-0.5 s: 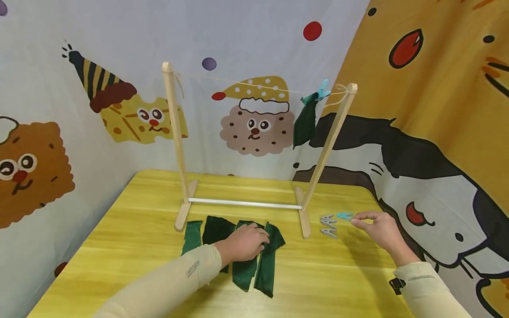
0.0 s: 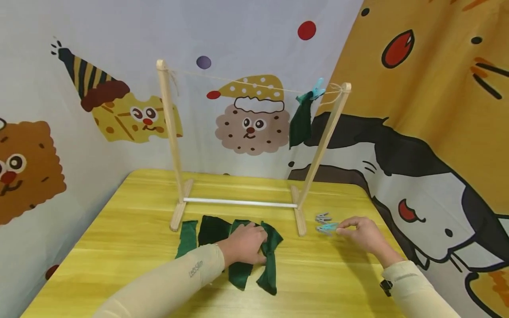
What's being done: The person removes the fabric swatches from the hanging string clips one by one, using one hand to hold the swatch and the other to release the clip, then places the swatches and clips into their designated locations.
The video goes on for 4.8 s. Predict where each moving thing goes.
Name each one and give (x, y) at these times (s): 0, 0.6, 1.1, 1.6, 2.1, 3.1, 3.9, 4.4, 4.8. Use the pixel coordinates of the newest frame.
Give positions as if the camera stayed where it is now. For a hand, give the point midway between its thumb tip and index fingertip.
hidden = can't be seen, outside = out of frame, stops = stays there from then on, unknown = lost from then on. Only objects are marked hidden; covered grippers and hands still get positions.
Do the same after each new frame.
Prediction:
green fabric swatch: (270, 260) (265, 261) (266, 261) (270, 263) (271, 260) (263, 268) stops
blue clothespin: (327, 228) (321, 239) (322, 238) (320, 238) (319, 238) (323, 241) stops
left hand: (267, 253) (267, 247) (268, 247) (269, 248) (270, 253) (261, 230) (305, 131) (314, 105) (313, 98)
right hand: (339, 233) (330, 247) (332, 247) (330, 247) (329, 246) (340, 221) (386, 122) (341, 71) (324, 87)

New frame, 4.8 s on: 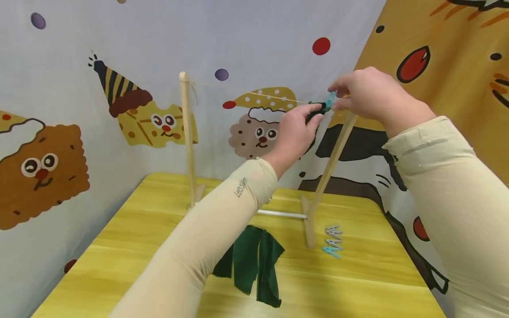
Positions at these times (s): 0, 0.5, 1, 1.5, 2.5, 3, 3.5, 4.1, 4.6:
green fabric swatch: (313, 131) (314, 133) (305, 144) (283, 175) (318, 231) (295, 274) (294, 275) (307, 278) (308, 275)
blue clothespin: (329, 102) (329, 101) (329, 100) (351, 114) (355, 236) (353, 242) (346, 248) (337, 258) (333, 254)
left hand: (324, 109) (318, 109) (313, 116) (297, 155) (329, 231) (308, 243) (291, 256) (304, 263) (308, 265)
right hand: (336, 98) (334, 94) (335, 89) (362, 110) (367, 240) (364, 245) (358, 249) (348, 264) (343, 263)

